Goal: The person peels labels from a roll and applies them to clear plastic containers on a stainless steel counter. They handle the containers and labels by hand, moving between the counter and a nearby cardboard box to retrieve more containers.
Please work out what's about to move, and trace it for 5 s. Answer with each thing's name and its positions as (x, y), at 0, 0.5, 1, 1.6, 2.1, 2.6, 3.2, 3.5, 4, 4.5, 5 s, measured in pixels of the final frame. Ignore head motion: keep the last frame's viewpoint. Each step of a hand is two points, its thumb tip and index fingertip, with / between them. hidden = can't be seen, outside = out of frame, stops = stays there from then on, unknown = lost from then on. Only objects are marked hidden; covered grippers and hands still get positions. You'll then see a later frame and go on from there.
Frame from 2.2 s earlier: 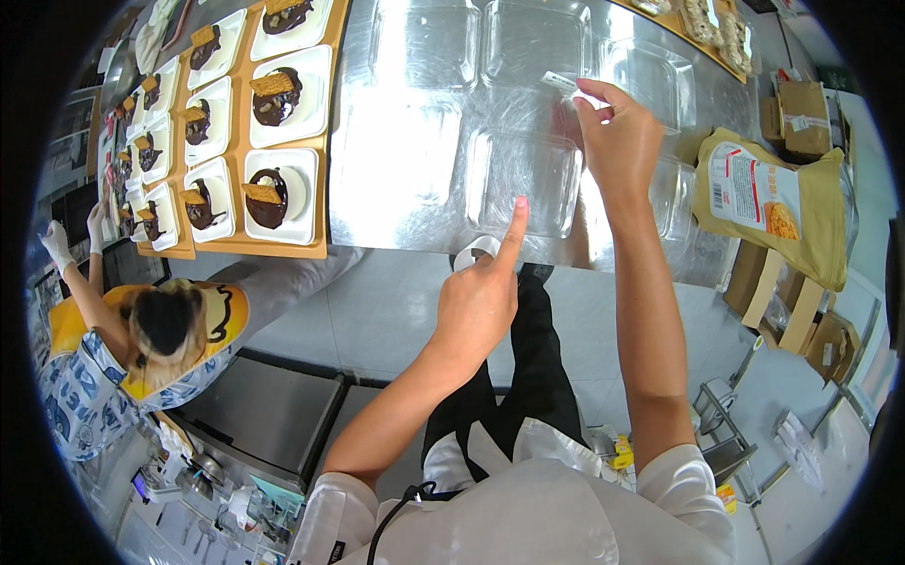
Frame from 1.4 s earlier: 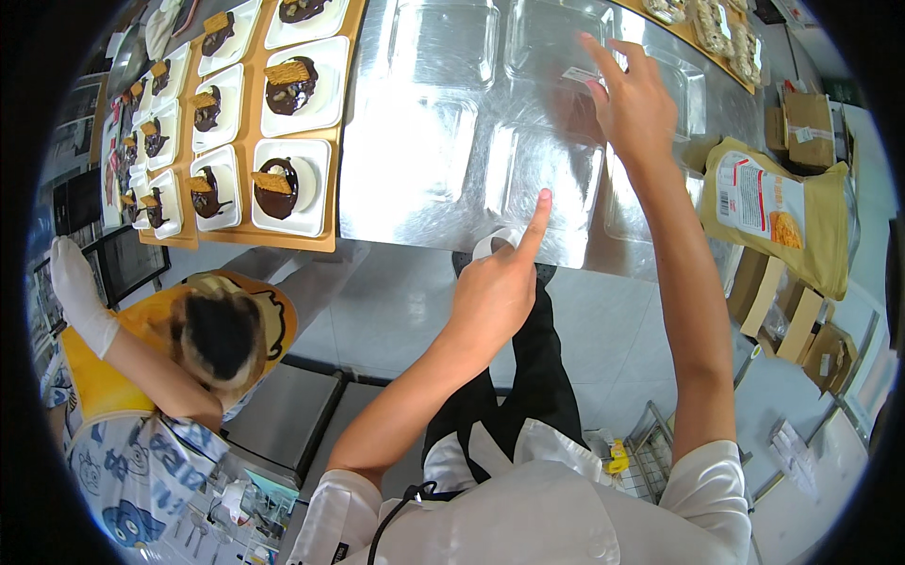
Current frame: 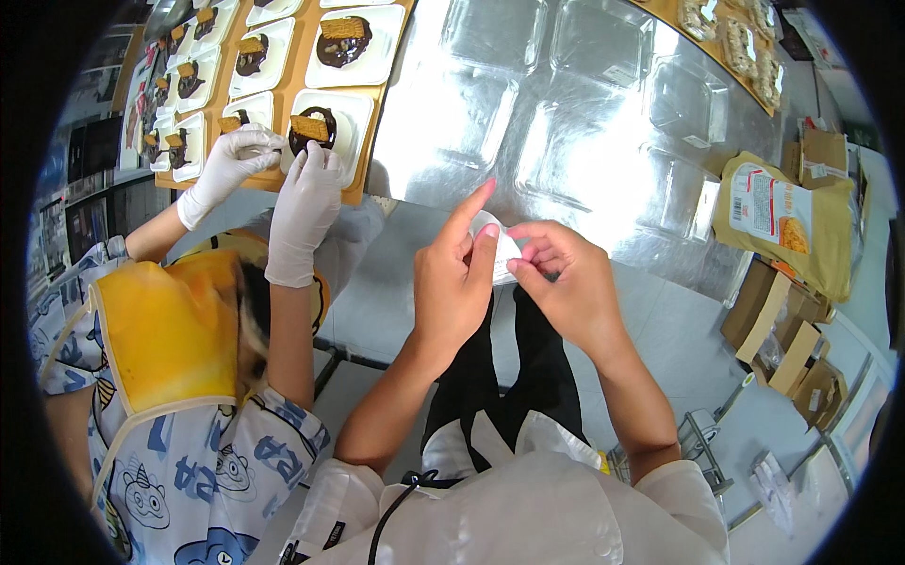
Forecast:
white label strip roll: (495, 250) (490, 263) (435, 245) (406, 172) (413, 165) (445, 225) (482, 243) (483, 222) (469, 195) (468, 197) (430, 61)
small white printed label: hidden hidden (508, 242) (468, 179) (481, 166) hidden hidden hidden hidden hidden hidden
small white printed label: hidden hidden hidden hidden hidden hidden hidden hidden (502, 226) (565, 219) (535, 68)
left hand: (491, 232)/(486, 188) (488, 237)/(479, 197) (425, 237)/(439, 219) (445, 182)/(431, 131) (463, 168)/(451, 129) (451, 194)/(442, 167) (483, 215)/(490, 196) (493, 211)/(501, 181) (493, 206)/(498, 153) (449, 163)/(464, 140) (482, 90)/(491, 44)
right hand: (515, 263)/(515, 248) (513, 273)/(514, 263) (529, 251)/(529, 245) (484, 188)/(494, 188) (493, 200)/(502, 182) (465, 286)/(477, 245) (504, 263)/(504, 239) (507, 251)/(508, 229) (510, 233)/(512, 219) (529, 202)/(521, 189) (557, 72)/(566, 68)

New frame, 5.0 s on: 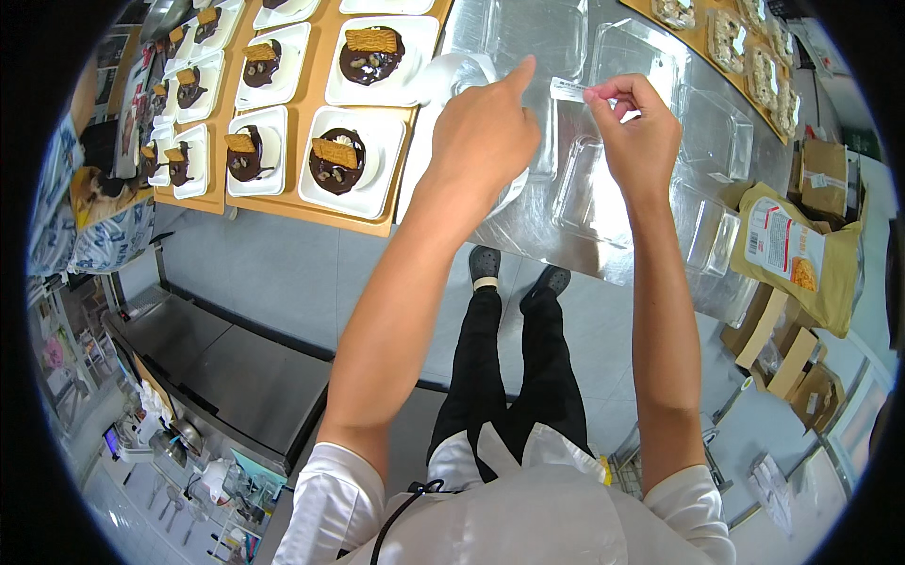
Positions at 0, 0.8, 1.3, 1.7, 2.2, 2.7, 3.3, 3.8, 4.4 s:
white label strip roll: (460, 78) (532, 180) (529, 188) (529, 186) (562, 207) (730, 452) (828, 399) (867, 309) (873, 233)
small white printed label: (570, 92) (570, 80) (565, 80) (562, 71) hidden hidden hidden hidden hidden
left hand: (517, 114)/(525, 63) (531, 86)/(539, 43) (522, 93)/(536, 49) (527, 88)/(541, 42) (555, 106)/(585, 46) (779, 453)/(776, 434) (849, 377)/(851, 363) (875, 294)/(874, 292) (876, 226)/(874, 224)
right hand: (592, 98)/(602, 94) (576, 84)/(581, 78) (587, 96)/(576, 86) (589, 85)/(576, 73) (561, 282)/(583, 241) (703, 452)/(692, 444) (809, 423)/(812, 411) (853, 344)/(854, 333) (838, 315)/(838, 310)

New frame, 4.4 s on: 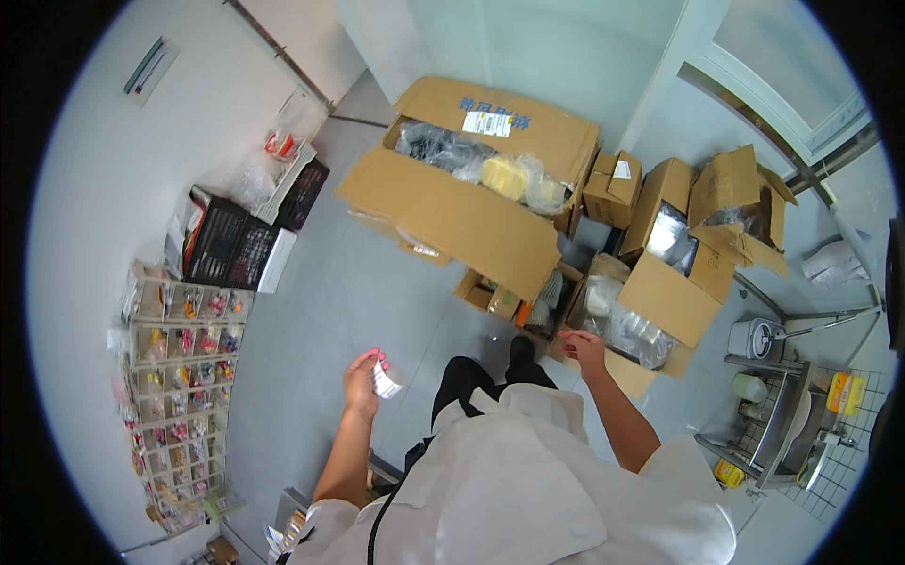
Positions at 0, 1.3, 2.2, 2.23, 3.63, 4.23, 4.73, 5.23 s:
white label strip roll: (386, 379) (464, 366) (478, 382) (470, 386) outside hidden hidden hidden
clear square plastic container: hidden hidden (574, 350) (562, 358) outside outside outside outside
left hand: (374, 358)/(377, 351) (460, 359)/(464, 358) (496, 421)/(501, 405) (501, 423)/(498, 407) outside outside outside outside
right hand: (569, 335)/(562, 331) (593, 351)/(589, 358) (581, 382)/(581, 380) (573, 393)/(571, 390) outside outside outside outside

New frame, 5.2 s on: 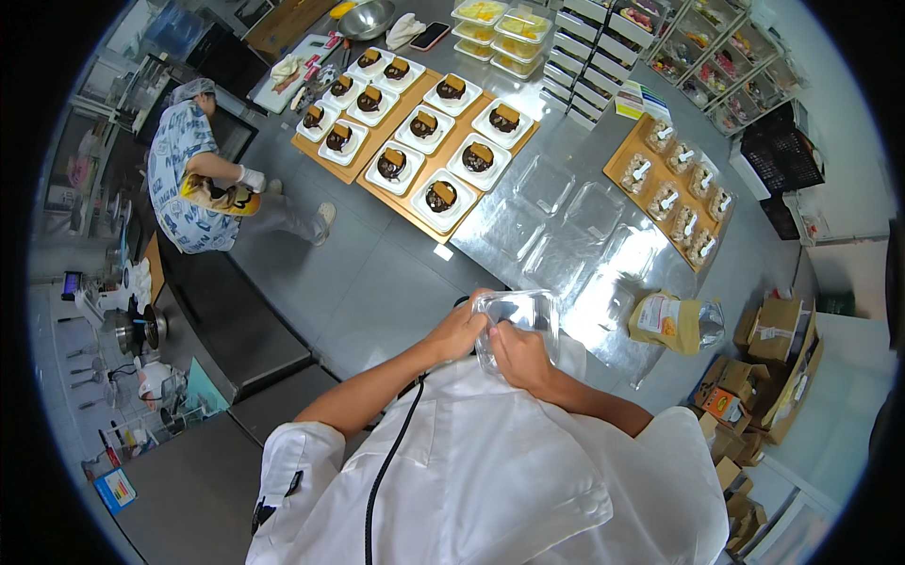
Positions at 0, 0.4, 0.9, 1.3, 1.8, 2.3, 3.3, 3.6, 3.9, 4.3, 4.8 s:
white label strip roll: hidden hidden hidden (523, 306) (497, 325) (464, 343) (444, 355) (434, 358) (443, 356) (456, 353) (441, 337)
clear square plastic container: hidden hidden hidden (574, 308) (633, 267) (565, 171) (552, 175) stops
clear square plastic container: hidden hidden hidden hidden hidden hidden hidden hidden hidden (537, 334) (621, 211)
clear square plastic container: (518, 328) (527, 314) (551, 320) (535, 314) (538, 305) (510, 298) (496, 338) (510, 331) (515, 337) (501, 321) (494, 303)
left hand: (482, 315)/(493, 298) (493, 308)/(502, 292) (519, 301)/(534, 283) (522, 299)/(529, 298) (507, 286)/(513, 306) (473, 292)/(481, 303) (500, 288)/(488, 303) (500, 330)/(479, 301) (486, 336)/(480, 305) (482, 312)/(488, 305) (458, 282)/(462, 280)
right hand: (493, 335)/(502, 342) (503, 326)/(510, 329) (534, 334)/(540, 337) (555, 355)/(557, 353) (677, 275)/(663, 285) (569, 195)/(567, 189) (486, 332)/(479, 331) (496, 341)/(482, 340) (497, 344)/(491, 350) (519, 369)/(520, 372) (626, 229)/(627, 228)

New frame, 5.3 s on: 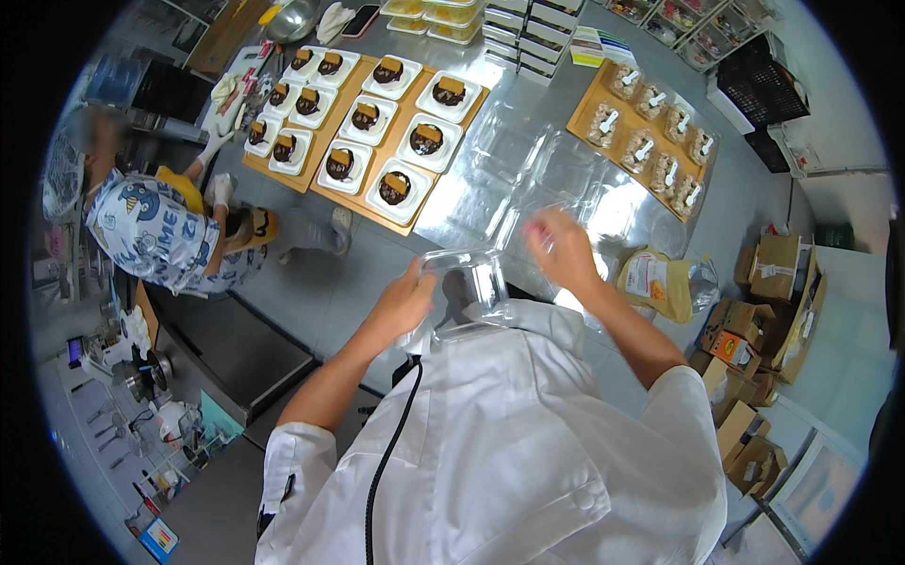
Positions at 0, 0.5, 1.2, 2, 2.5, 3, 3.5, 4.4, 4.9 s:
white label strip roll: (417, 336) (418, 345) hidden hidden (451, 271) (443, 300) (437, 325) (402, 356) (378, 304)
clear square plastic container: hidden hidden hidden hidden hidden (513, 323) (673, 217) (615, 210) (615, 210)
clear square plastic container: (465, 292) (475, 303) (496, 312) (512, 306) (515, 310) (506, 320) (486, 288) (473, 325) (450, 333)
left hand: (432, 270)/(428, 270) (462, 277)/(450, 281) (463, 305)/(466, 284) (475, 298)/(482, 278) (478, 297)/(482, 276) (476, 298)/(482, 286) (445, 273)/(450, 280) (443, 300)/(439, 305) (437, 331)/(436, 304)
right hand: (524, 239)/(528, 234) (467, 316)/(447, 318) (473, 322)/(477, 330) (482, 313)/(480, 324) (481, 315)/(485, 328) (495, 336)/(497, 341) (645, 247)/(648, 246) (440, 345)/(436, 340) (445, 356)/(428, 345)

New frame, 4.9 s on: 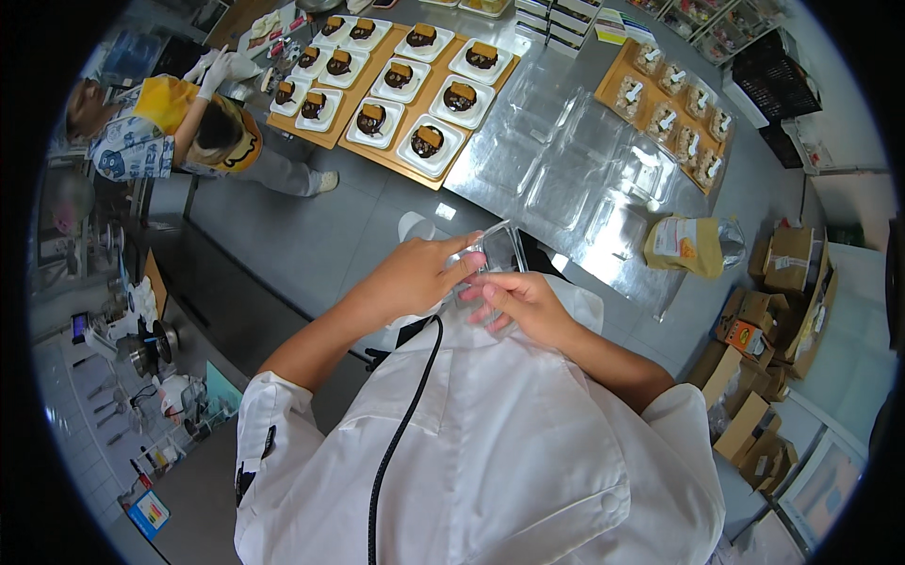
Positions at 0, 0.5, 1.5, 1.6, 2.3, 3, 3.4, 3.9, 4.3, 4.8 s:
white label strip roll: (417, 232) (420, 324) (443, 307) (439, 307) (433, 292) (366, 283) (352, 304) (387, 307) (440, 302) (440, 315)
clear square plastic container: hidden hidden hidden (525, 253) (520, 250) (512, 176) (492, 167) stops
clear square plastic container: (492, 266) (498, 265) (516, 260) (511, 252) (489, 243) (442, 246) (427, 263) (429, 244) (528, 246) (569, 193)
left hand: (481, 258)/(477, 238) (484, 275)/(473, 242) (480, 262)/(491, 229) (481, 267)/(491, 227) (446, 243)/(455, 217) (400, 260)/(426, 266) (387, 278)/(419, 283) (392, 264)/(407, 266) (459, 252)/(460, 248) (460, 268)/(465, 247)
right hand: (487, 288)/(466, 282) (474, 285)/(469, 298) (490, 273)/(494, 285) (486, 270)/(494, 280) (493, 288)/(502, 288) (525, 214)/(521, 208) (500, 198)/(498, 195) (496, 206)/(498, 195) (578, 230)/(574, 224) (599, 183)/(600, 178)

